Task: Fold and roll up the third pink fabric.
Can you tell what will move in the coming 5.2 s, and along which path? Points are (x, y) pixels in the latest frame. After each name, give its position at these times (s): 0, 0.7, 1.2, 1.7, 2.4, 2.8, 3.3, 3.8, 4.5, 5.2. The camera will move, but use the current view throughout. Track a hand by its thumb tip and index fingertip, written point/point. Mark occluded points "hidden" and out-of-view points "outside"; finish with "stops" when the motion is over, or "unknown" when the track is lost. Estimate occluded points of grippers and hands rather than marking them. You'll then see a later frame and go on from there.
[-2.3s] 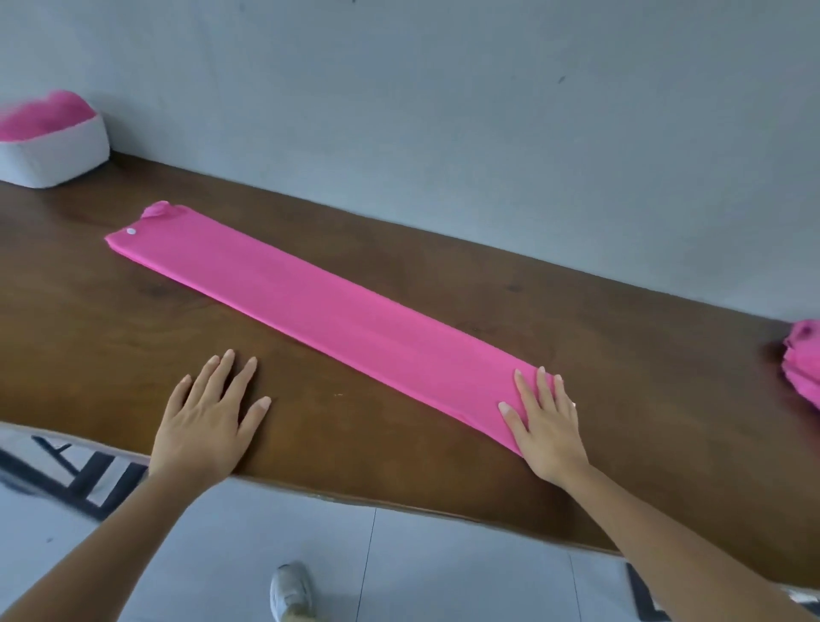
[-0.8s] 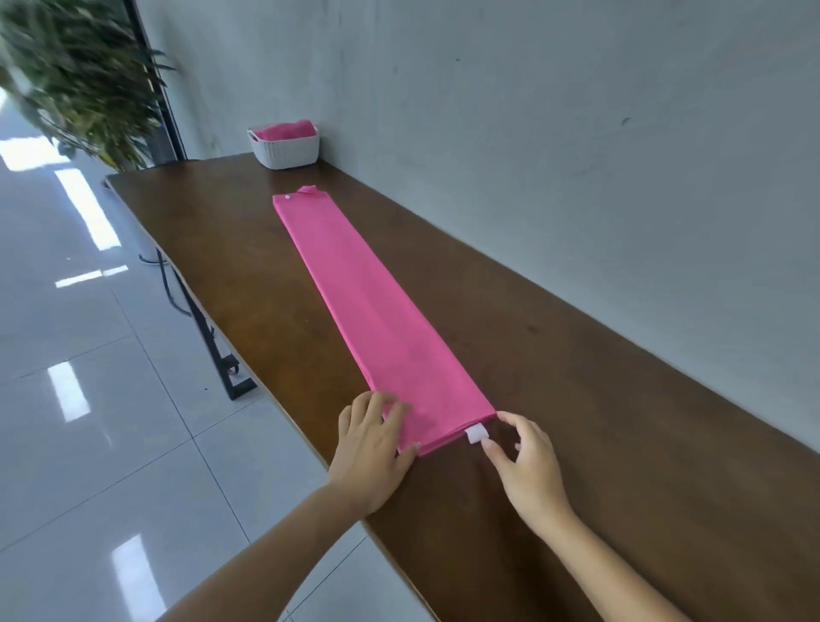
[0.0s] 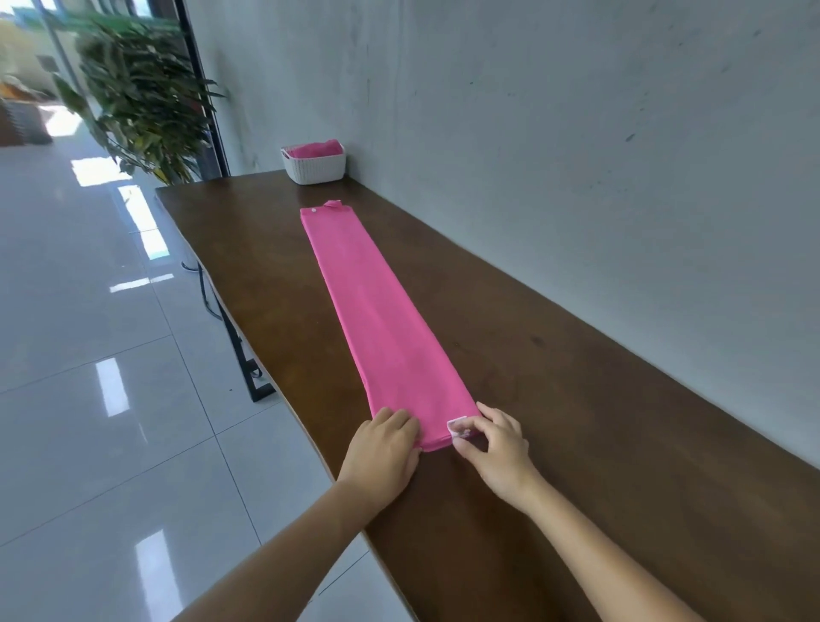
left hand: (419, 445)/(418, 443) (401, 448)/(394, 450) (414, 459)/(397, 452) (394, 440)/(379, 450) (396, 447)/(404, 445) (396, 436)/(396, 435) (388, 416)/(386, 420) (395, 429)/(393, 421) (374, 426)/(360, 430) (370, 421)/(365, 419)
right hand: (454, 435)/(451, 430) (444, 464)/(446, 440) (447, 441)/(445, 436) (450, 428)/(452, 427) (458, 442)/(450, 432) (452, 430)/(448, 429) (440, 405)/(453, 408) (444, 424)/(443, 411) (428, 421)/(443, 414) (435, 426)/(432, 407)

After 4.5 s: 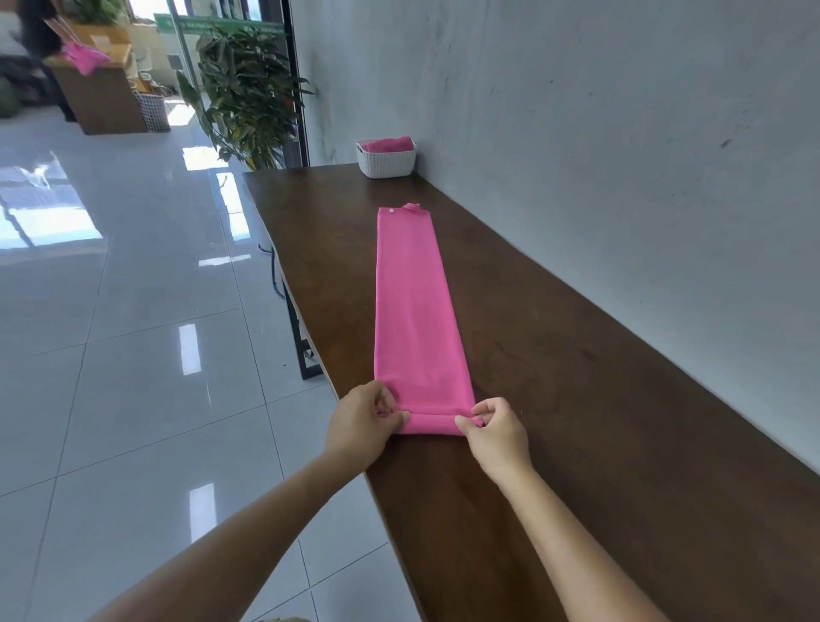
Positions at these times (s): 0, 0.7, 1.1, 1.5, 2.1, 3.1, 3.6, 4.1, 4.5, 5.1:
pink fabric with loop strap: (418, 321) (414, 315) (412, 317) (411, 316) (411, 315) (408, 322) (408, 322) (408, 318) (408, 311) (405, 300)
left hand: (404, 412)/(391, 413) (401, 405)/(397, 404) (399, 397)/(391, 405) (395, 398)/(385, 394) (386, 384)/(371, 391) (377, 386)/(372, 390) (383, 373)/(369, 393) (380, 374)/(374, 376) (382, 371)/(370, 363) (383, 341)/(358, 356)
right hand: (458, 417)/(474, 412) (465, 423)/(465, 404) (464, 404)/(464, 409) (463, 389)/(478, 390) (451, 410)/(465, 393) (450, 380)/(460, 409) (451, 382)/(460, 392) (443, 390)/(453, 385) (444, 361)/(457, 372) (443, 340)/(463, 374)

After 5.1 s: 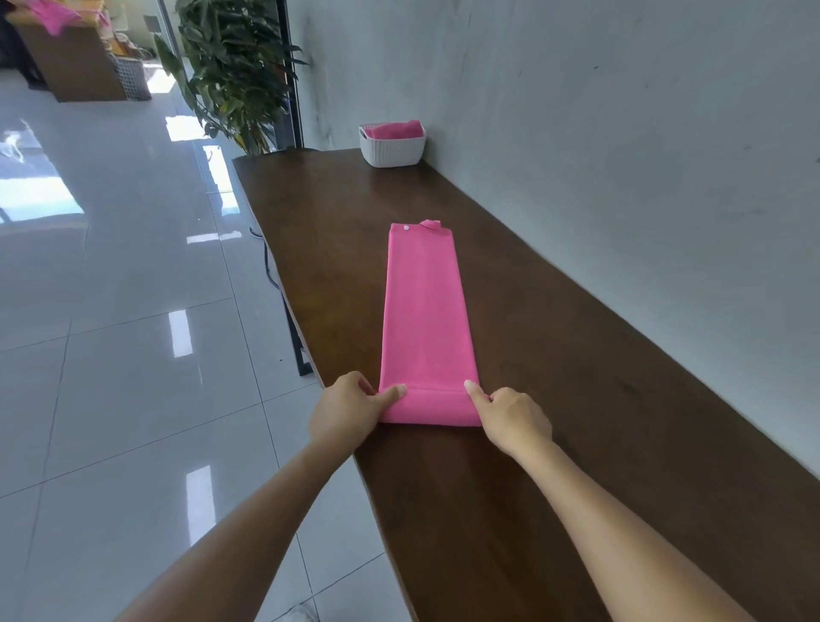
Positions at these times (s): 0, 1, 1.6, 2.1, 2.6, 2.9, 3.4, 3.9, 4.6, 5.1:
pink fabric with loop strap: (428, 331) (419, 313) (415, 305) (415, 299) (418, 294) (415, 289) (413, 307) (411, 301) (405, 309) (395, 318)
left hand: (403, 382)/(375, 397) (405, 368)/(403, 370) (407, 365)/(401, 351) (402, 332)/(390, 344) (403, 345)/(394, 327) (396, 340)/(393, 321) (387, 338)/(383, 337) (384, 332)/(386, 315) (372, 338)/(377, 321) (366, 318)/(368, 333)
right hand: (471, 380)/(492, 414) (471, 360)/(477, 383) (467, 336)/(474, 371) (453, 348)/(466, 339) (443, 326)/(461, 347) (445, 313)/(456, 328) (440, 342)/(454, 334) (445, 326)/(451, 339) (431, 338)/(448, 327) (433, 323)/(446, 353)

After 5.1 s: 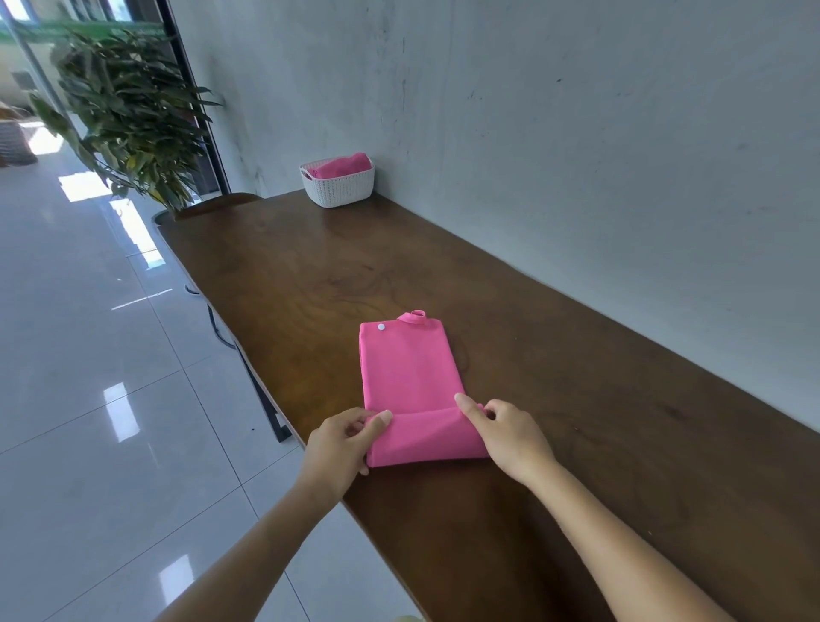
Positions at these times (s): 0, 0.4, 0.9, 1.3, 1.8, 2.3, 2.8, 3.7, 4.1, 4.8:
pink fabric with loop strap: (415, 398) (413, 391) (414, 392) (419, 415) (416, 404) (414, 400) (426, 425) (432, 416) (429, 410) (423, 425)
left hand: (386, 411)/(387, 423) (404, 442)/(388, 402) (394, 427)/(384, 399) (393, 422)/(387, 423) (395, 415)/(375, 390) (400, 425)/(379, 389) (409, 423)/(392, 418) (421, 460)/(415, 401) (412, 432)/(416, 378) (431, 447)/(418, 387)
right hand: (463, 395)/(478, 420) (445, 382)/(478, 412) (454, 397)/(464, 395) (464, 418)/(467, 416) (454, 383)/(473, 408) (453, 372)/(466, 383) (462, 417)/(467, 393) (446, 369)/(443, 379) (442, 373)/(437, 370) (439, 412)/(449, 400)

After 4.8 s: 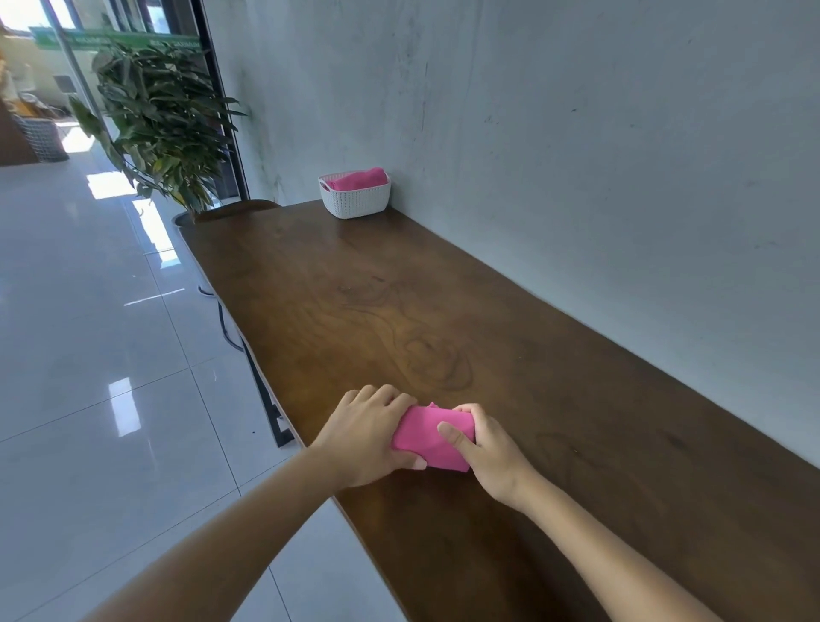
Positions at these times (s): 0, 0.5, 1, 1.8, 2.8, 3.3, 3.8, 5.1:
pink fabric with loop strap: (423, 436) (410, 430) (395, 432) (340, 438) (360, 444) (351, 460) (283, 448) (233, 277)
left hand: (429, 459)/(421, 398) (440, 455)/(425, 393) (428, 436)/(398, 383) (356, 391)/(332, 369) (397, 409)/(365, 370) (320, 419)/(380, 390) (305, 490)/(291, 402) (243, 293)/(229, 274)
right hand: (439, 424)/(450, 413) (458, 379)/(449, 418) (450, 347)/(412, 404) (422, 446)/(420, 451) (396, 416)/(417, 356) (342, 444)/(380, 356) (318, 412)/(333, 342) (319, 278)/(326, 278)

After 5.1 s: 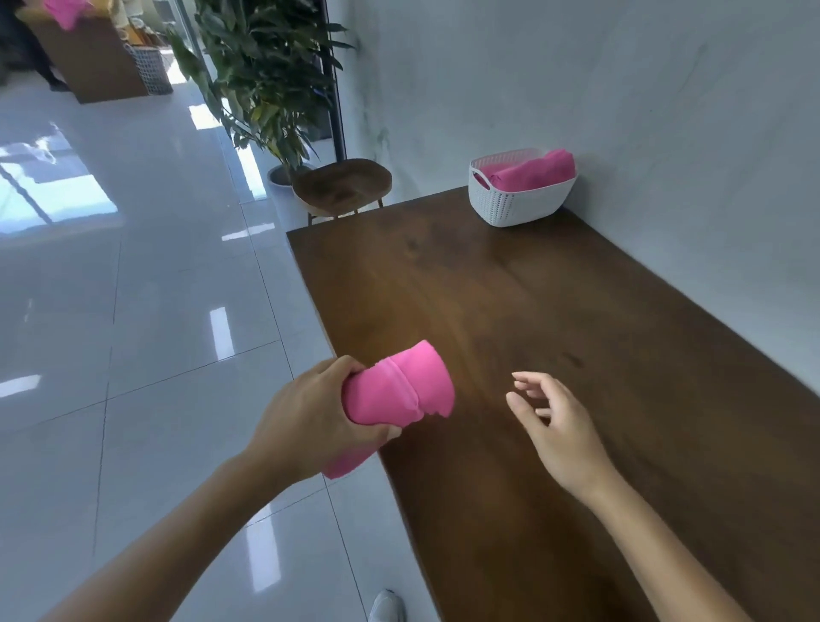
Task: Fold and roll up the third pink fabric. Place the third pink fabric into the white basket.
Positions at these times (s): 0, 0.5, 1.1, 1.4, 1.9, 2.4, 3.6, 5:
pink fabric with loop strap: (387, 398) (424, 290) (480, 161) (510, 133) (521, 145) (519, 128) hidden hidden
left hand: (404, 434)/(375, 378) (436, 308)/(408, 275) (488, 174)/(459, 160) (518, 140)/(489, 129) (525, 159)/(509, 135) (515, 149)/(516, 127) (569, 512)/(584, 505) unknown
right hand: (512, 393)/(513, 377) (534, 362)/(540, 348) (543, 355)/(557, 337) (545, 353)/(559, 336) (546, 353)/(561, 339) (544, 345)/(560, 341) outside unknown

